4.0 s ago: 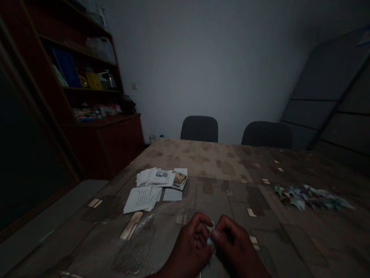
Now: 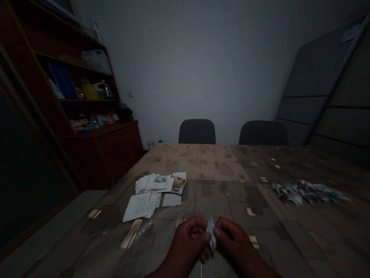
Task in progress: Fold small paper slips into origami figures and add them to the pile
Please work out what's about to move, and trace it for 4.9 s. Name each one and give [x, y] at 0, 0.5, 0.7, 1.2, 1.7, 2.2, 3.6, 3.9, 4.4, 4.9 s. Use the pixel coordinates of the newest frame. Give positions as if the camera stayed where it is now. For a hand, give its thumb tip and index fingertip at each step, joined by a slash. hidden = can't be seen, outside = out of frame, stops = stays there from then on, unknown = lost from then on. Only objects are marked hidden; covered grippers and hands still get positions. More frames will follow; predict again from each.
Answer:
small folded paper origami figure: [212, 234] [206, 226] [206, 226] [207, 224] [206, 226] [206, 227] [208, 229] [208, 232] stops
left hand: [213, 231]/[208, 232] [206, 224]/[198, 229] [207, 225]/[198, 230] [212, 233]/[203, 231] [213, 232]/[203, 231] [212, 233]/[204, 233] [212, 227]/[207, 224] [212, 229]/[205, 234] [205, 218]/[200, 223] [209, 226]/[201, 230]
right hand: [213, 227]/[219, 241] [212, 229]/[216, 237] [211, 232]/[217, 238] [210, 233]/[218, 240] [211, 231]/[217, 239] [209, 235]/[217, 240] [215, 238]/[221, 244] [211, 233]/[218, 246] [210, 235]/[220, 246] [204, 242]/[207, 249]

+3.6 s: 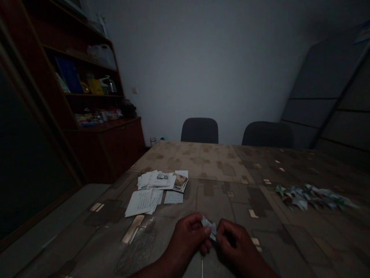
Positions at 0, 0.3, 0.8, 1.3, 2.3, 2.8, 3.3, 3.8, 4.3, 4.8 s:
left hand: [215, 227]/[208, 224] [215, 229]/[207, 234] [207, 217]/[202, 222] [212, 226]/[203, 230] [212, 224]/[203, 222] [214, 227]/[207, 226] [212, 239]/[212, 228] [214, 230]/[212, 227] [214, 228]/[212, 232] [215, 235]/[210, 221]
right hand: [216, 238]/[223, 245] [213, 233]/[219, 247] [212, 235]/[222, 246] [206, 241]/[208, 249] [213, 230]/[216, 247] [214, 227]/[217, 246] [216, 236]/[213, 233] [219, 235]/[217, 239] [218, 235]/[217, 238] [216, 235]/[214, 240]

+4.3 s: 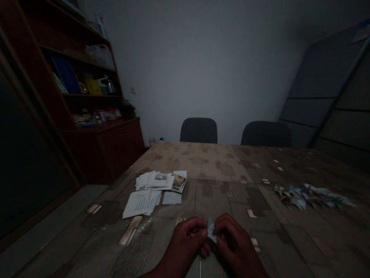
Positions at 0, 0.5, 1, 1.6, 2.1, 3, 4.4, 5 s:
small folded paper origami figure: [212, 230] [211, 232] [212, 246] [213, 249] [211, 237] [208, 233] [211, 233] [211, 231]
left hand: [212, 228]/[211, 232] [213, 235]/[208, 222] [213, 236]/[208, 240] [214, 238]/[207, 239] [215, 233]/[208, 230] [207, 220]/[202, 229] [207, 237]/[205, 229] [208, 240]/[208, 236]
right hand: [217, 236]/[215, 239] [215, 236]/[213, 240] [215, 233]/[217, 243] [215, 231]/[216, 243] [213, 231]/[214, 241] [216, 240]/[210, 240] [218, 233]/[213, 228] [214, 240]/[214, 239]

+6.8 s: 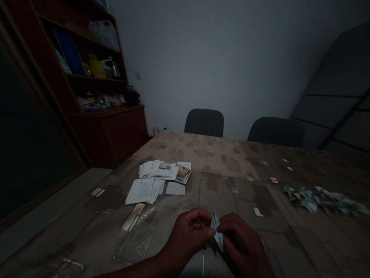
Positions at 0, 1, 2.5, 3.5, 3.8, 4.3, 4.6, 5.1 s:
left hand: [219, 230]/[211, 226] [218, 227]/[212, 225] [216, 226]/[207, 223] [217, 231]/[210, 226] [217, 229]/[212, 227] [217, 227]/[215, 222] [222, 238]/[219, 220] [222, 239]/[217, 221]
right hand: [225, 235]/[219, 236] [221, 225]/[218, 230] [221, 229]/[222, 232] [224, 232]/[224, 238] [224, 230]/[223, 235] [223, 232]/[224, 236] [223, 229]/[222, 235] [223, 234]/[223, 234]

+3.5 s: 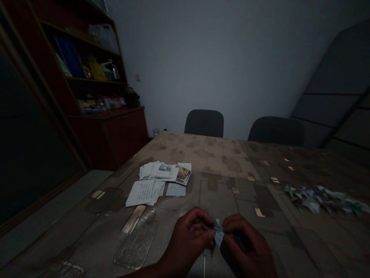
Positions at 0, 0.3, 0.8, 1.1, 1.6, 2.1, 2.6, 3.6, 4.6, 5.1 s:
small folded paper origami figure: [219, 232] [220, 231] [223, 231] [220, 229] [222, 230] [220, 230] [219, 232] [217, 230] [215, 225] [213, 225]
left hand: [218, 232]/[211, 228] [218, 230]/[213, 229] [218, 229]/[216, 224] [223, 240]/[220, 222] [223, 241]/[218, 223] [219, 233]/[214, 225] [218, 228]/[213, 226] [217, 227]/[213, 226] [210, 217]/[214, 218] [209, 215]/[211, 219]
right hand: [225, 233]/[225, 239] [225, 232]/[224, 236] [224, 233]/[225, 237] [224, 231]/[224, 237] [224, 236]/[224, 236] [223, 231]/[224, 233] [222, 231]/[221, 237] [218, 237]/[218, 236] [221, 233]/[221, 236] [219, 239]/[219, 245]

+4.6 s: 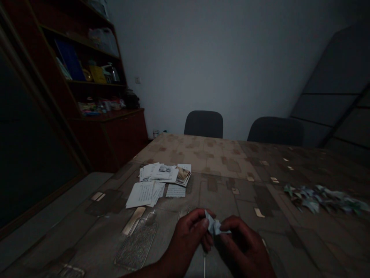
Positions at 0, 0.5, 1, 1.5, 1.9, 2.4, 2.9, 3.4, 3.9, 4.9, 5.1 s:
left hand: [210, 218]/[214, 219] [209, 216]/[211, 220] [214, 225]/[210, 224] [213, 225]/[207, 224] [209, 218]/[206, 220] [215, 234]/[214, 213] [216, 231]/[214, 219] [216, 240]/[215, 218] [219, 241]/[218, 222] [215, 242]/[218, 223] [215, 245]/[220, 223]
right hand: [221, 234]/[221, 237] [219, 240]/[219, 246] [222, 231]/[221, 227] [219, 231]/[220, 226] [222, 231]/[222, 238] [225, 223]/[224, 221] [223, 225]/[220, 226] [223, 225]/[219, 225] [223, 223]/[221, 226] [222, 229]/[219, 227] [218, 237]/[218, 228]

